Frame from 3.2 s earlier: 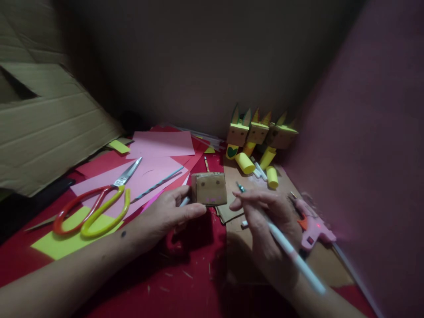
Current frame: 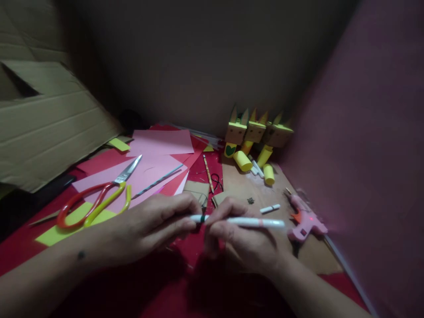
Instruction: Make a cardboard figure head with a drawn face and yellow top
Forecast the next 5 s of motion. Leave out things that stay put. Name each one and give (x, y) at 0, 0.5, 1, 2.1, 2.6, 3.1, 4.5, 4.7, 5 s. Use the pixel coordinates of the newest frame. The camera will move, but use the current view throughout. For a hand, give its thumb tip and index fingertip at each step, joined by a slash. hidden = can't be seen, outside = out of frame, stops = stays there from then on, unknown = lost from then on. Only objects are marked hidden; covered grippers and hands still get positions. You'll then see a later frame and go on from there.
white marker with green tip: (244, 222) (263, 248) (241, 202) (285, 206) stops
white marker cap: (195, 218) (200, 241) (238, 173) hidden hidden hidden (273, 185) stops
yellow paper tube: (269, 174) (269, 174) (269, 174) hidden (275, 181) hidden (278, 178) stops
left hand: (196, 225)/(195, 234) (190, 242)/(194, 253) (174, 169)/(175, 168) (178, 171)/(177, 172) (178, 171)/(176, 174) (178, 173)/(176, 175) (185, 202)/(202, 185) (187, 198)/(202, 183) (190, 202)/(203, 187)
right hand: (215, 226)/(215, 229) (220, 256)/(224, 288) (239, 196)/(231, 195) (247, 171)/(251, 165) (256, 166)/(260, 162) (257, 169)/(261, 165) (205, 207)/(204, 187) (208, 203)/(206, 186) (209, 203)/(208, 186)

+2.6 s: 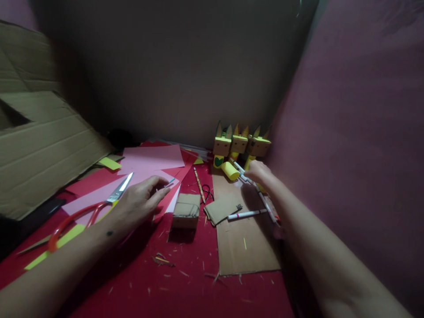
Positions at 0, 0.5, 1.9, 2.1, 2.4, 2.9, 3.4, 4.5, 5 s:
cardboard box head with drawn face: (186, 211) (186, 211) (192, 206) stops
left hand: (171, 186)/(170, 188) (171, 187)/(169, 189) (180, 213)/(194, 196) (181, 210)/(194, 195) (184, 213)/(195, 199) (184, 214)/(196, 196) (184, 211)/(194, 196) (185, 217)/(199, 195) (184, 219)/(198, 195)
right hand: (244, 175)/(247, 171) (244, 177)/(248, 173) (198, 216)/(197, 199) (200, 212)/(198, 198) (201, 212)/(200, 197) (201, 214)/(199, 199) (202, 215)/(198, 206) (203, 214)/(200, 205) (204, 216)/(197, 203)

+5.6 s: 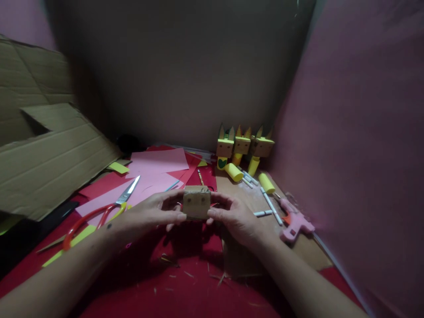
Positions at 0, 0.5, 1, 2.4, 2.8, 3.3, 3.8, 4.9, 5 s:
cardboard box head with drawn face: (197, 202) (197, 201) (199, 201) (198, 198) (198, 198) (182, 185) (170, 177) (204, 203) (207, 198)
left hand: (188, 216)/(199, 192) (190, 214)/(200, 192) (191, 213)/(202, 192) (193, 210)/(201, 198) (193, 210)/(203, 195) (182, 196)/(185, 181) (171, 188)/(171, 171) (195, 216)/(206, 192) (199, 218)/(209, 200)
right hand: (206, 215)/(202, 196) (205, 214)/(202, 195) (205, 212)/(201, 195) (208, 205)/(203, 201) (207, 206)/(202, 199) (211, 203)/(209, 198) (210, 207)/(208, 202) (208, 208)/(205, 193) (212, 203)/(208, 193)

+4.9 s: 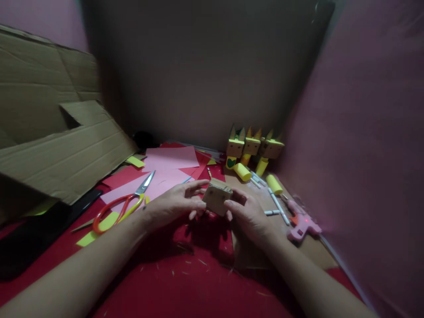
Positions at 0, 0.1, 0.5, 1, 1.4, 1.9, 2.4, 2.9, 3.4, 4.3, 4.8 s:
cardboard box head with drawn face: (217, 197) (221, 193) (237, 177) (230, 184) (224, 190) (220, 193) stops
left hand: (210, 209)/(219, 188) (214, 210)/(221, 195) (180, 171)/(178, 183) (132, 147)/(131, 145) (210, 195)/(211, 181) (213, 204)/(217, 186) (214, 204)/(216, 188) (213, 205)/(214, 189) (213, 204)/(212, 189) (214, 206)/(212, 188) (207, 187)/(206, 189)
right hand: (222, 202)/(218, 189) (226, 197)/(222, 188) (245, 179)/(244, 184) unknown

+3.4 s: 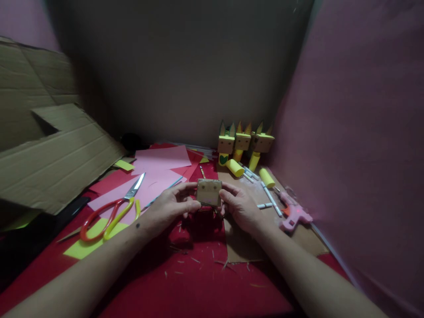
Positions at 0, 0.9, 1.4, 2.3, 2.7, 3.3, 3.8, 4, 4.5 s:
left hand: (203, 203)/(203, 187) (203, 205)/(202, 187) (196, 187)/(197, 188) (200, 201)/(198, 183) (199, 202)/(198, 183) (200, 204)/(199, 183) (200, 206)/(201, 185) (200, 206)/(200, 184) (201, 212)/(201, 185)
right hand: (217, 191)/(210, 183) (216, 197)/(209, 186) (216, 196)/(209, 188) (215, 203)/(212, 182) (214, 205)/(211, 183) (213, 206)/(213, 180) (212, 207)/(214, 177) (212, 206)/(214, 177) (208, 208)/(211, 181)

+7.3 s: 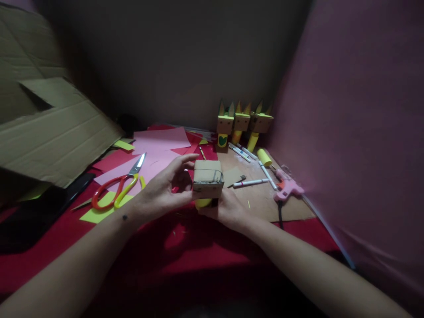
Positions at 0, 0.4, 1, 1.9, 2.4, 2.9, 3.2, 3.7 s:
left hand: (201, 192)/(200, 158) (199, 191)/(198, 158) (201, 202)/(197, 153) (198, 207)/(209, 173) unknown
right hand: (198, 210)/(194, 181) (200, 212)/(197, 182) (203, 210)/(210, 158) (208, 207)/(218, 155) (201, 196)/(195, 146) (199, 195)/(194, 155) (199, 195)/(193, 160) (196, 194)/(192, 163)

